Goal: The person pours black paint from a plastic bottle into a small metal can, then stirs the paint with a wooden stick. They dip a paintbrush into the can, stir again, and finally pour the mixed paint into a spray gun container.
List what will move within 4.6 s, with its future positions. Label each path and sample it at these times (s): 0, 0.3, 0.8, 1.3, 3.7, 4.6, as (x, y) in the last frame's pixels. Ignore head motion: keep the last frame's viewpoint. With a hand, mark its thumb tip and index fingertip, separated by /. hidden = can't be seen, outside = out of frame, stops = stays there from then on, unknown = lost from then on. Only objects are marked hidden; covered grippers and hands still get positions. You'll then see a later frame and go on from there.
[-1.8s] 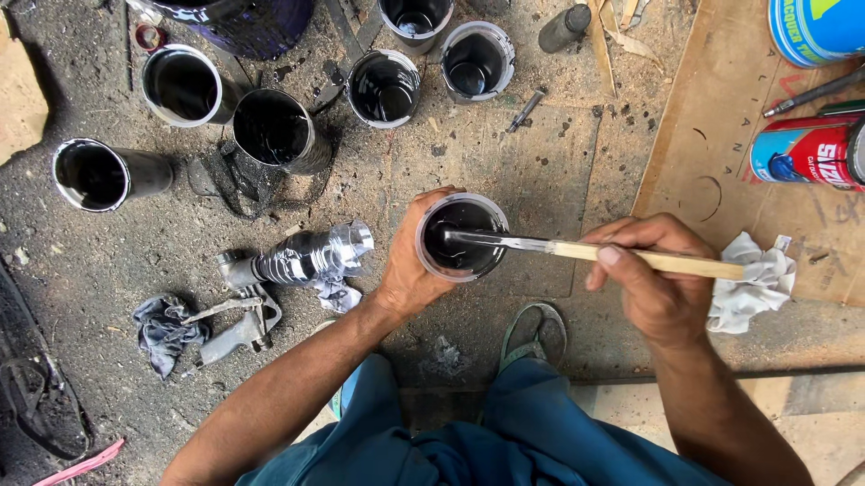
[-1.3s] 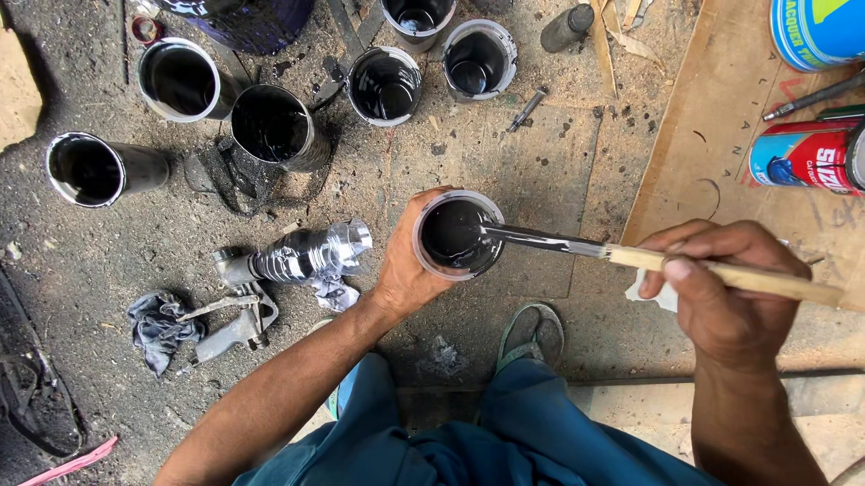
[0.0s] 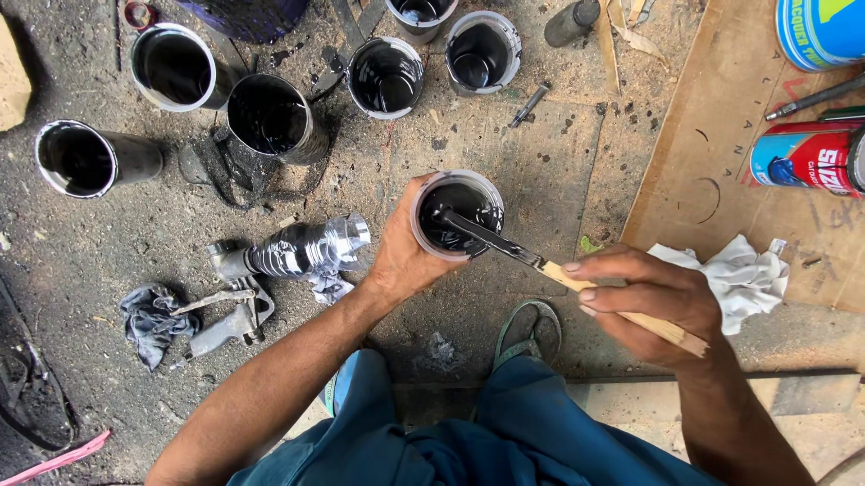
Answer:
clear plastic cup of black paint: (456, 215) (451, 212) (455, 213) (450, 210) (474, 223) (474, 223)
wooden stirring stick: (570, 281) (621, 290) (557, 275) (635, 292) hidden hidden
left hand: (458, 218)/(455, 181) (473, 248)/(444, 179) (478, 251)/(452, 180) (466, 248)/(441, 179) (442, 301)/(459, 242) unknown
right hand: (580, 303)/(584, 299) (629, 315)/(636, 309) (569, 305)/(566, 305) (647, 323)/(649, 312) unknown

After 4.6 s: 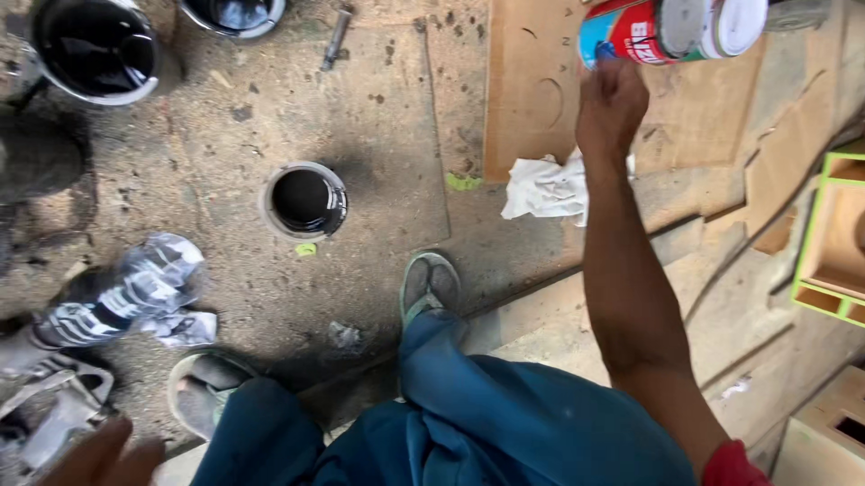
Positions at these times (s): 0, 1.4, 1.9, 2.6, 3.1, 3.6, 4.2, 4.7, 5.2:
clear plastic cup of black paint: (304, 201) (300, 210) (292, 223) (303, 231) (338, 191) (136, 478) outside outside outside
spray gun with plastic bottle reservoir: (74, 328) (66, 343) (65, 345) (123, 356) (252, 280) (267, 267) (256, 259) (247, 251) (229, 263)
right hand: (583, 85)/(597, 82) (325, 223)/(313, 151) (310, 242)/(273, 183) (312, 241)/(294, 199) (335, 211)/(334, 127) (321, 284)/(313, 196) (335, 417)/(249, 413) unknown

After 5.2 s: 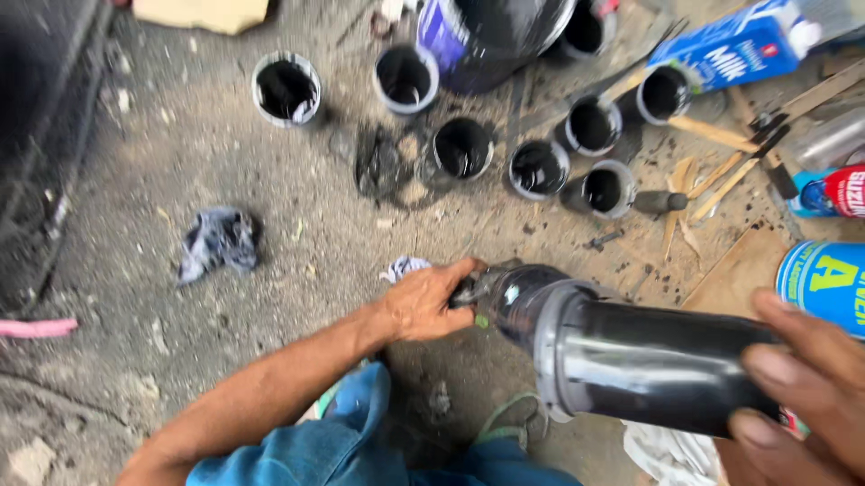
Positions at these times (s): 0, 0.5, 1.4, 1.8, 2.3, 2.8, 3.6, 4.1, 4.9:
clear plastic cup of black paint: (655, 362) (667, 398) (649, 386) (646, 389) (645, 385) (638, 378) (642, 378) (649, 377) (651, 371)
spray gun with plastic bottle reservoir: (514, 297) (470, 300) (471, 296) (470, 296) (471, 296) (471, 295) (474, 293) stops
left hand: (480, 312)/(481, 274) (494, 324)/(485, 285) (475, 312)/(477, 281) stops
right hand: (726, 453)/(744, 430) (700, 460)/(712, 443) (709, 454)/(729, 448) (713, 457)/(724, 449) (708, 463)/(723, 449) (703, 447)/(722, 441) (701, 450)/(721, 440) (709, 448)/(724, 438) (722, 448)/(734, 431)

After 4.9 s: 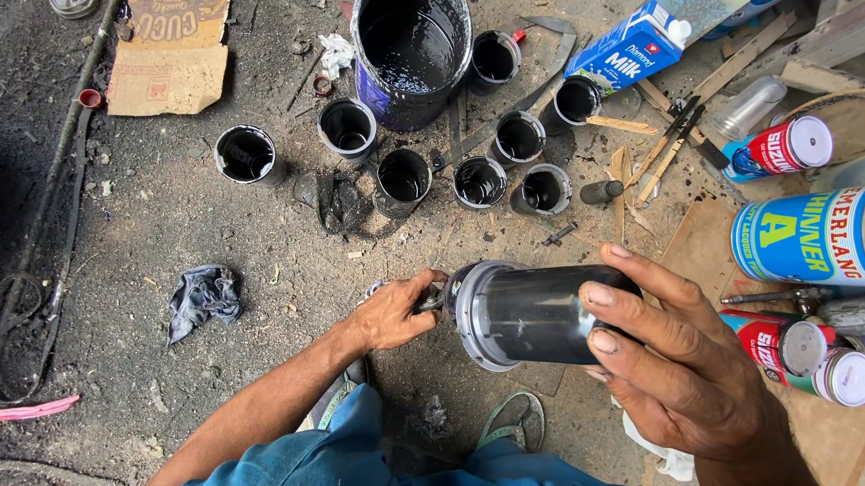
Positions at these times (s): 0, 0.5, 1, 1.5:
clear plastic cup of black paint: (543, 315) (552, 305) (588, 285) (603, 255)
spray gun with plastic bottle reservoir: (442, 297) (447, 297) (474, 299) (475, 300)
right hand: (608, 365)/(603, 345) (612, 351)/(623, 324) (655, 297)/(669, 240) (661, 276)/(583, 253)

